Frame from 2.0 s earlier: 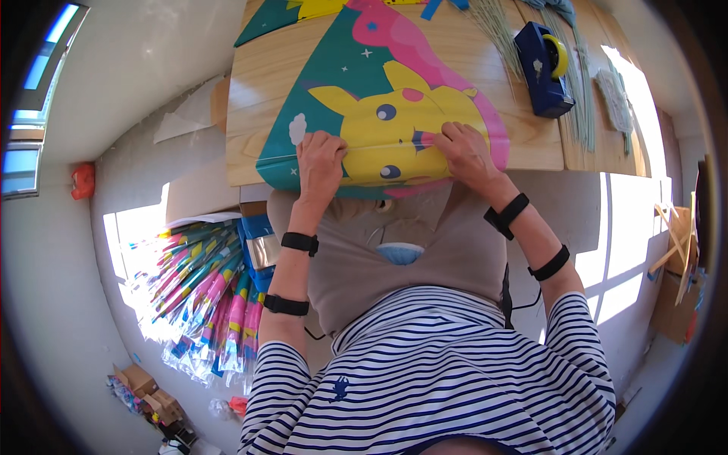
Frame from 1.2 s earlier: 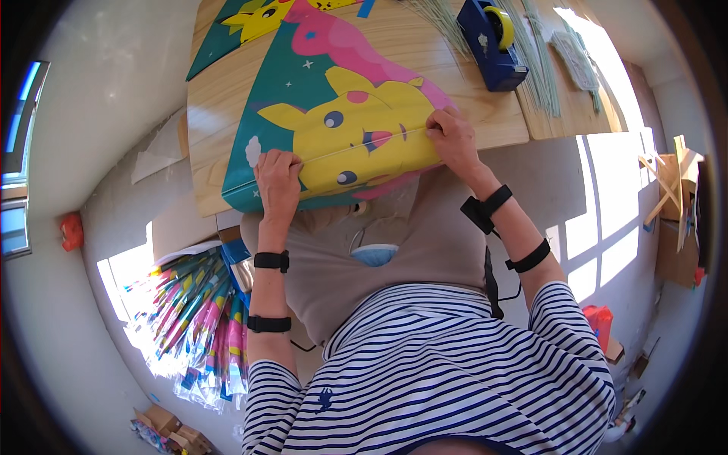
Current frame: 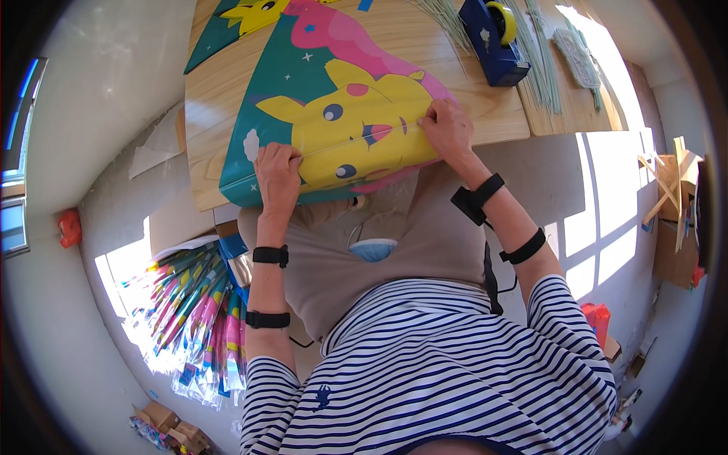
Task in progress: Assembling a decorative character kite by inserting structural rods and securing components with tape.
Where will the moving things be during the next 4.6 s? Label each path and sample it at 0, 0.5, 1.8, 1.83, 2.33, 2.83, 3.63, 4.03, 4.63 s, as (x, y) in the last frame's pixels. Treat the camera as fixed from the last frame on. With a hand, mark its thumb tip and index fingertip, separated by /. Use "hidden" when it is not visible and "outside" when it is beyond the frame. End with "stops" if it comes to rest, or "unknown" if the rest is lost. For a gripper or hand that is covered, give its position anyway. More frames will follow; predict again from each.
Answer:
Pikachu kite sheet: (336, 119) (334, 121) (336, 120) (336, 120) (335, 120) (340, 121) (353, 115) stops
thin pale kite rod: hidden hidden hidden hidden hidden hidden hidden (435, 75) (412, 128)
left hand: (298, 159)/(296, 158) (295, 161)/(293, 159) (296, 158)/(296, 157) (296, 158)/(296, 157) (298, 159)/(297, 157) (287, 172)/(284, 170) (337, 174)/(338, 171) (420, 120)/(423, 113) (407, 122)/(409, 125)
right hand: (423, 119)/(431, 117) (415, 121)/(430, 120) (416, 121)/(433, 121) (416, 121)/(433, 121) (418, 117)/(433, 118) (485, 108)/(490, 113) (528, 95)/(530, 94) (499, 193)/(503, 196) (495, 182)/(491, 181)

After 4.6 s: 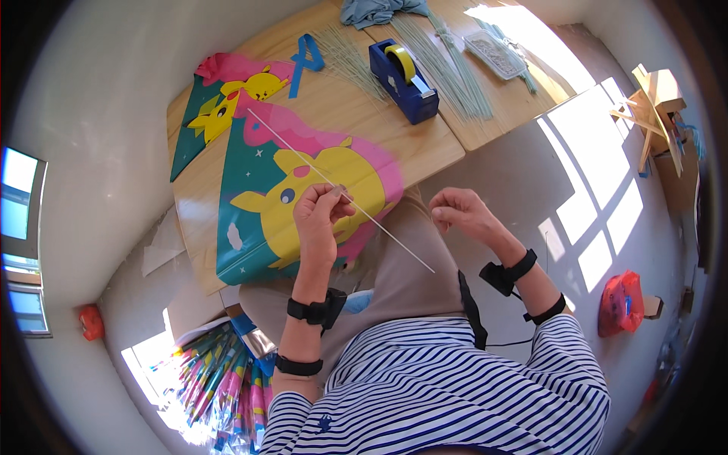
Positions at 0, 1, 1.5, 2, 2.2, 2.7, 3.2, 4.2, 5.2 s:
thin pale kite rod: (341, 192) (415, 185) (473, 212) (444, 154) (428, 131) (465, 202) (475, 213) (442, 77) hidden
strip of clear tape: hidden (470, 150) (495, 212) (492, 210) (492, 208) (494, 218) (496, 231) (463, 213) (471, 212)
left hand: (335, 189)/(338, 191) (419, 195)/(424, 197) (459, 189)/(462, 189) (432, 135)/(431, 131) (414, 111)/(413, 106) (459, 193)/(461, 190) (467, 195)/(468, 192) (429, 57)/(429, 56) (416, 106)/(416, 109)
right hand: (437, 211)/(435, 211) (509, 190)/(508, 195) (530, 293)/(528, 297) (532, 298)/(533, 301) (537, 302)/(538, 306) (533, 305)/(533, 308) (527, 306)/(527, 307) (504, 303)/(504, 303) (501, 300)/(501, 301)

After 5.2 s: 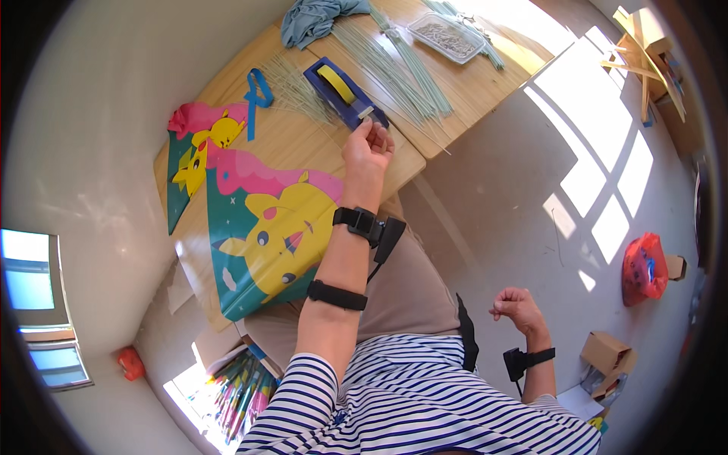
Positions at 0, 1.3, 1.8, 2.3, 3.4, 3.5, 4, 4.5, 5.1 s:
strip of clear tape: (446, 222) (343, 264) (260, 311) (240, 310) (265, 272) (270, 267) stops
left hand: (368, 120)/(368, 123) (209, 259)/(209, 256) (188, 351)/(185, 351) (197, 361)/(192, 360) (217, 319)/(212, 317) (219, 316)/(211, 315) stops
right hand: (496, 304)/(497, 305) (473, 266)/(472, 262) (377, 228)/(374, 226) (333, 200)/(328, 199) (331, 192)/(330, 189) (336, 193)/(335, 188) (341, 194)/(341, 188) (339, 196)/(338, 190) (336, 198)/(336, 194)

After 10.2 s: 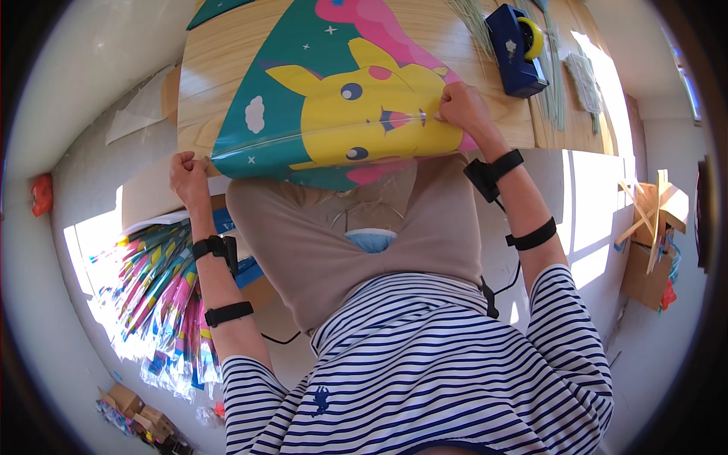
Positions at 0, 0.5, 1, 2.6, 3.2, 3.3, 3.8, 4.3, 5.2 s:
strip of clear tape: (322, 130) (329, 127) (342, 125) (326, 130) (324, 137) (323, 136) (314, 134) (332, 132) (312, 131)
left hand: (203, 159)/(192, 155) (204, 159)/(194, 154) (208, 159)/(199, 154) (287, 132)/(284, 125) (260, 144)/(259, 142) (236, 151)/(234, 149) (257, 147)/(254, 142) (264, 148)/(259, 144) (273, 165)/(250, 140)
right hand: (443, 112)/(446, 103) (440, 105)/(448, 103) (273, 138)/(271, 136) (340, 117)/(338, 114) (328, 129)/(326, 127) (329, 128)/(326, 127) (313, 131)/(311, 127) (384, 120)/(384, 120) (321, 148)/(310, 111)

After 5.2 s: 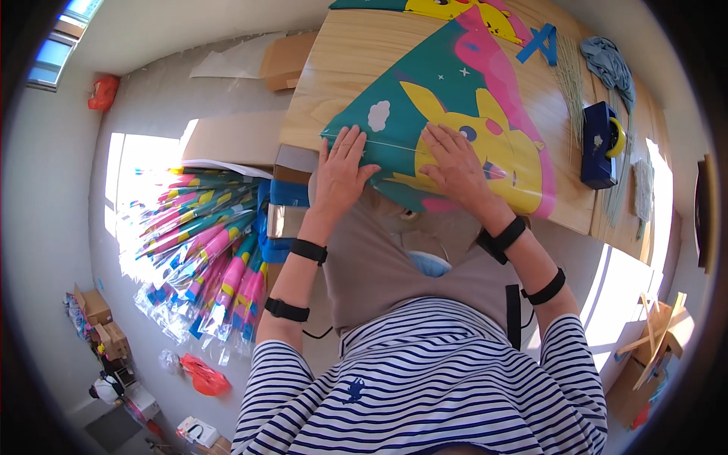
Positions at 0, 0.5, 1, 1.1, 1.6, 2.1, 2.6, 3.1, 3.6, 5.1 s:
Pikachu kite sheet: (453, 142) (453, 142) (451, 141) (451, 140) (453, 143) (457, 142) (450, 136) (465, 140) (478, 141) (471, 149)
left hand: (374, 166)/(362, 135) (321, 161)/(309, 156) (344, 146)/(339, 149) (343, 143)/(338, 145) (339, 140)/(333, 139) (344, 132)/(335, 128) (346, 141)/(339, 139) (374, 132)/(373, 114) (407, 143)/(408, 128) (372, 126)/(358, 115)
right hand: (423, 169)/(427, 133) (402, 159)/(400, 133) (394, 150)/(387, 128) (400, 150)/(394, 129) (403, 151)/(398, 132) (407, 147)/(403, 125) (396, 124)/(395, 101) (412, 115)/(411, 90) (407, 113)/(398, 107) (379, 117)/(385, 115)

